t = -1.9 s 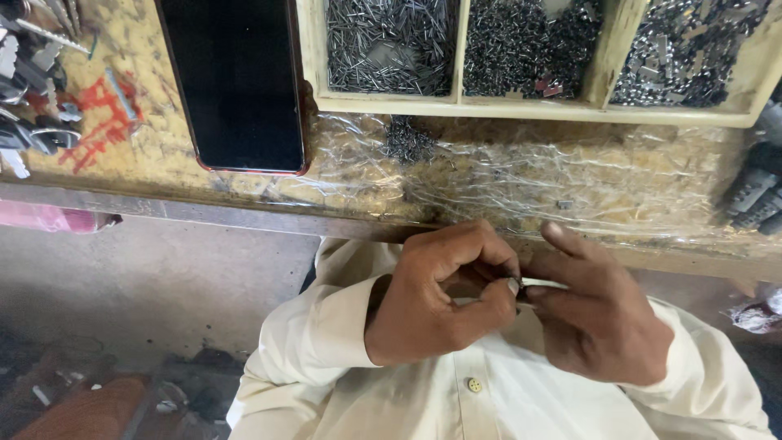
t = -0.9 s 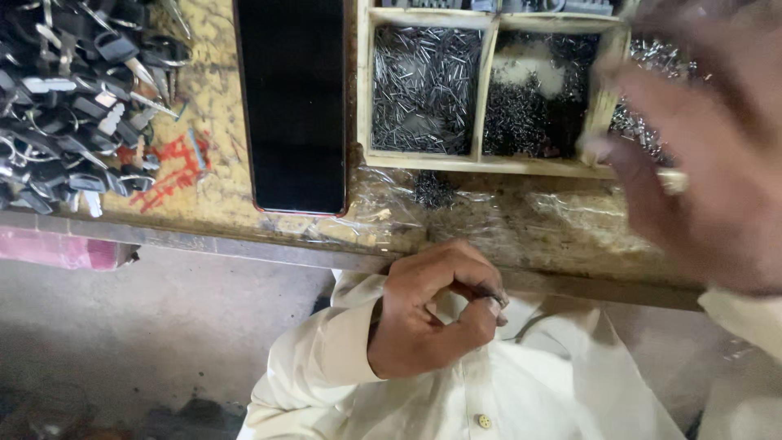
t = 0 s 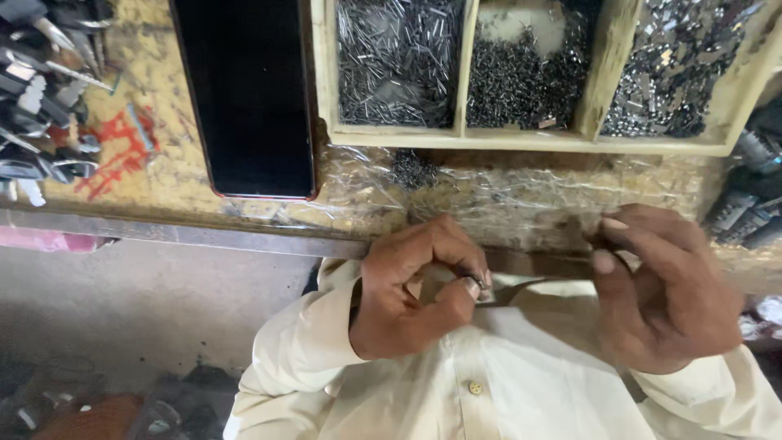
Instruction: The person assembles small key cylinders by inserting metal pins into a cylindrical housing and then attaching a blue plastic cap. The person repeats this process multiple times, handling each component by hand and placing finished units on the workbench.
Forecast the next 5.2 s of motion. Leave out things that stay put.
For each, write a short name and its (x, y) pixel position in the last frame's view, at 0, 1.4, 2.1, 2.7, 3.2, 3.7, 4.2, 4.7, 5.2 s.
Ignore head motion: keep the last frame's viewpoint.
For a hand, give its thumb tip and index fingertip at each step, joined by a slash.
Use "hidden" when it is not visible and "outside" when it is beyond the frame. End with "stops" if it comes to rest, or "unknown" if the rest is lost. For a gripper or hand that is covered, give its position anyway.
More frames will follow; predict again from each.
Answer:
grey lock cylinder housing: (599, 237) (515, 309) (528, 292) (520, 339) (512, 326) (530, 302) (521, 291) (514, 283) (495, 281)
blue cylinder cap: hidden hidden hidden hidden hidden hidden hidden outside (520, 274)
small flat metal lock piece: (480, 282) (499, 311) (486, 315) (495, 332) hidden hidden hidden hidden hidden
left hand: (463, 290)/(470, 282) (481, 316)/(485, 316) (477, 319)/(480, 315) (490, 349)/(477, 336) (497, 340)/(487, 326) (539, 288)/(531, 258) (515, 295)/(514, 290) (496, 289)/(501, 283) (481, 282)/(482, 279)
right hand: (611, 249)/(626, 224) (502, 317)/(532, 267) (545, 303)/(555, 241) (541, 347)/(523, 310) (524, 339)/(530, 316) (509, 308)/(507, 256) outside outside (524, 293)/(546, 262)

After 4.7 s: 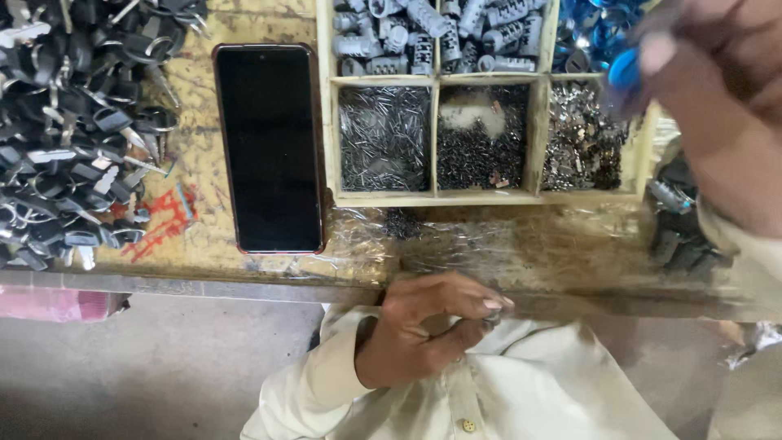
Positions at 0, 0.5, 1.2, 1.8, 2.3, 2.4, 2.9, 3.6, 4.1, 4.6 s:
grey lock cylinder housing: (494, 319) (476, 317) (461, 353) (476, 345) (485, 325) (488, 318) (547, 277) (618, 227) (566, 229) (566, 229)
blue cylinder cap: (624, 70) (505, 317) (461, 356) (476, 349) (491, 330) (497, 320) (499, 315) (545, 270) (582, 235) (582, 235)
bunch of black keys on a ring: hidden hidden (780, 200) (780, 200) (777, 246) (705, 305) (553, 334) (655, 250) (620, 252) (620, 252)
left hand: (484, 331)/(487, 324) (469, 324)/(468, 319) (455, 355)/(462, 318) (472, 373)/(476, 344) (487, 343)/(493, 314) (485, 337)/(493, 304) (488, 327)/(498, 288) (493, 348)/(474, 294) (500, 366)/(495, 328) (479, 374)/(469, 364)
right hand: (632, 70)/(626, 50) (511, 334)/(527, 303) (485, 362)/(493, 360) (720, 269)/(732, 243) (743, 338)/(775, 322) (686, 341)/(711, 321) (571, 328)/(582, 313) (590, 302)/(602, 278) (522, 345)/(541, 321) (509, 314)/(493, 274)

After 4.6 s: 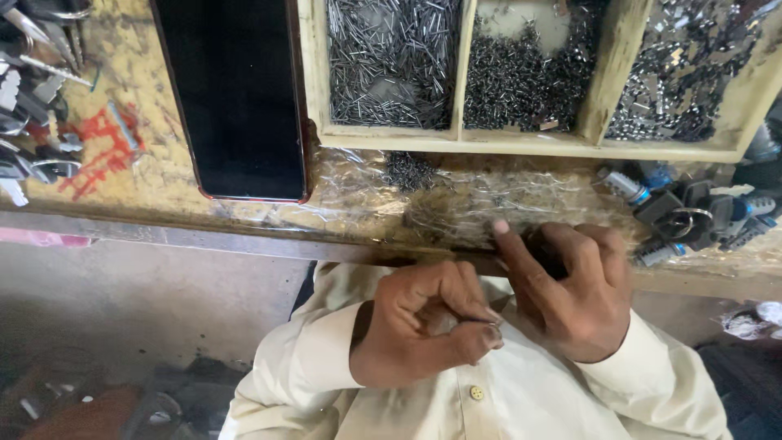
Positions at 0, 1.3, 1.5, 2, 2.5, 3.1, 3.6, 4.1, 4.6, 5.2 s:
small flat metal lock piece: (489, 324) (482, 312) (490, 298) (513, 304) (519, 305) (487, 302) (485, 253) (478, 242) (479, 271) (514, 288)
thin metal pin: hidden hidden hidden hidden hidden hidden hidden (427, 84) (502, 304) (521, 287)
left hand: (486, 341)/(476, 329) (475, 314)/(483, 299) (478, 304)/(486, 286) (495, 313)/(495, 292) (508, 313)/(508, 299) (485, 309)/(482, 296) (481, 265)/(474, 250) (472, 253)/(467, 239) (472, 269)/(478, 259) (500, 296)/(497, 291)
right hand: (521, 271)/(512, 228) (572, 224)/(586, 229) (560, 205)/(571, 213) (551, 321)/(559, 305) (540, 312)/(545, 295) (518, 300)/(509, 265) (492, 130)/(476, 101) (471, 81)/(467, 72) (506, 256)/(518, 264) (527, 292)/(543, 295)

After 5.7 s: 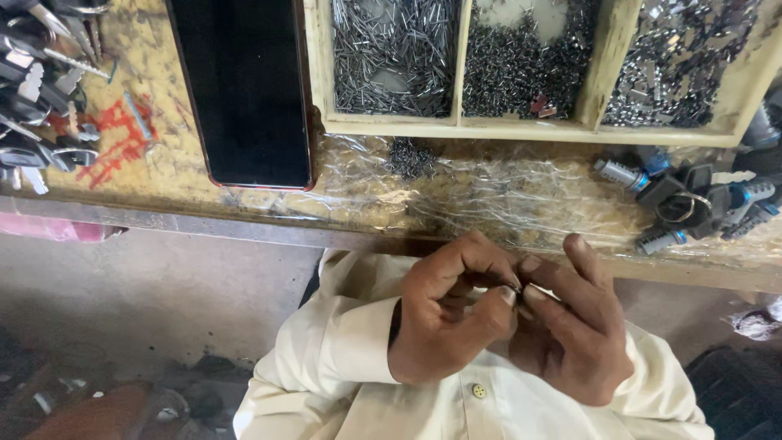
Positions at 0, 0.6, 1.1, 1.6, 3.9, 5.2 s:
grey lock cylinder housing: hidden hidden outside (523, 288) (508, 279) (458, 300)
blue cylinder cap: hidden hidden hidden hidden outside (466, 297)
small flat metal lock piece: (518, 291) (498, 274) (497, 262) (503, 295) hidden hidden
left hand: (507, 299)/(505, 292) (488, 281)/(492, 272) (488, 274)/(490, 260) (491, 301)/(489, 294) (501, 284)/(505, 278) (459, 296)/(460, 265)
right hand: (502, 309)/(539, 288) (562, 231)/(583, 184) (625, 53)/(631, 16) (525, 290)/(545, 259) outside (481, 321)/(496, 307)

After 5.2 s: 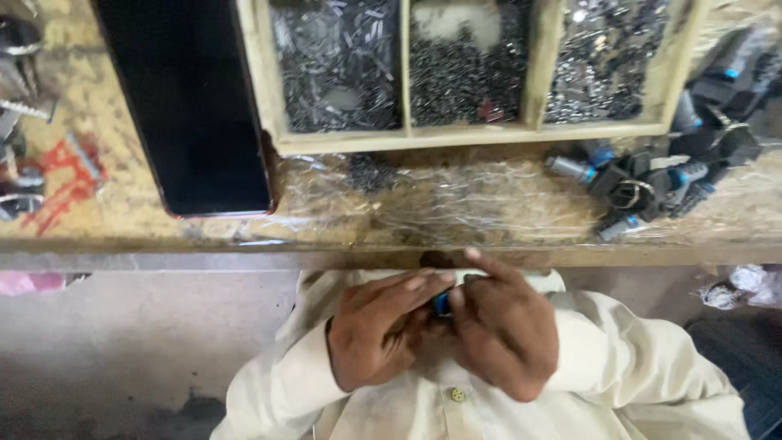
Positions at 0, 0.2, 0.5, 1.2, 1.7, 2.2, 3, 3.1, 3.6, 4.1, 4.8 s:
bunch of black keys on a ring: (632, 192) (632, 192) (632, 192) (609, 197) (644, 213) (572, 242) (598, 186) stops
grey lock cylinder housing: (436, 306) (432, 321) (484, 326) (481, 292) (521, 278) (528, 288) hidden hidden hidden hidden hidden
blue cylinder cap: (444, 302) (440, 320) (490, 327) (495, 294) (537, 281) hidden hidden hidden hidden hidden hidden
left hand: (437, 301)/(433, 271) (435, 324)/(427, 285) (478, 345)/(488, 320) (490, 308)/(496, 281) (521, 302)/(535, 266) (506, 300)/(523, 267) (489, 303)/(480, 245) (492, 305)/(484, 247) (497, 335)/(492, 281) (465, 313)/(467, 299) (464, 303)/(464, 291)
right hand: (462, 324)/(474, 308) (463, 311)/(470, 314) (496, 338)/(524, 312) (630, 234)/(648, 189) (669, 277)/(671, 268) (563, 303)/(567, 270) (596, 114)/(588, 79) (603, 120)/(597, 87) (562, 234)/(569, 214) (505, 232)/(510, 215) (523, 313)/(518, 306)

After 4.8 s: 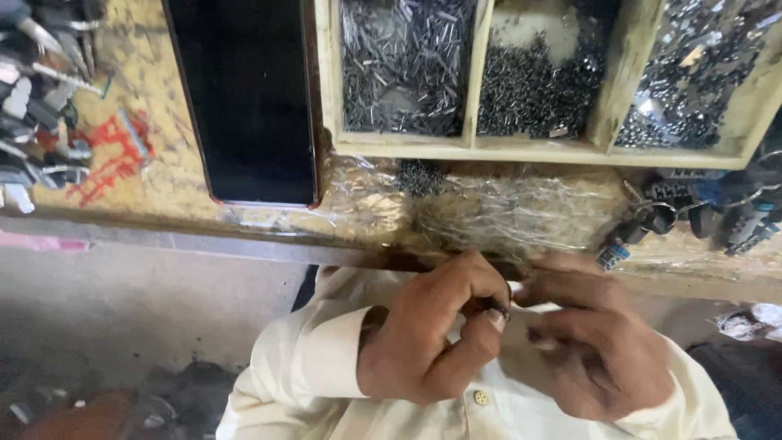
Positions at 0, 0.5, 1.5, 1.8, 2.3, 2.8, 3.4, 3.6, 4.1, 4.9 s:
small flat metal lock piece: (503, 313) (531, 312) (504, 269) (503, 265) (497, 256) (502, 286) (525, 288) (526, 287) (492, 287) (521, 308)
thin metal pin: hidden hidden hidden hidden (458, 104) (499, 194) (541, 286) (529, 288) hidden hidden
left hand: (496, 315)/(496, 303) (514, 321)/(512, 310) (500, 284)/(490, 268) (495, 277)/(489, 261) (488, 265)/(483, 252) (499, 286)/(499, 281) (512, 294)/(513, 288) (518, 294)/(517, 288) (488, 290)/(492, 282) (509, 317)/(504, 305)
right hand: (551, 330)/(548, 323) (546, 314)/(557, 303) (504, 137)/(497, 106) (497, 139)/(475, 104) (491, 116)/(481, 96) (545, 293)/(556, 286) (537, 291)/(548, 287) (529, 301)/(550, 288) (553, 248)/(556, 222) (540, 312)/(545, 295)

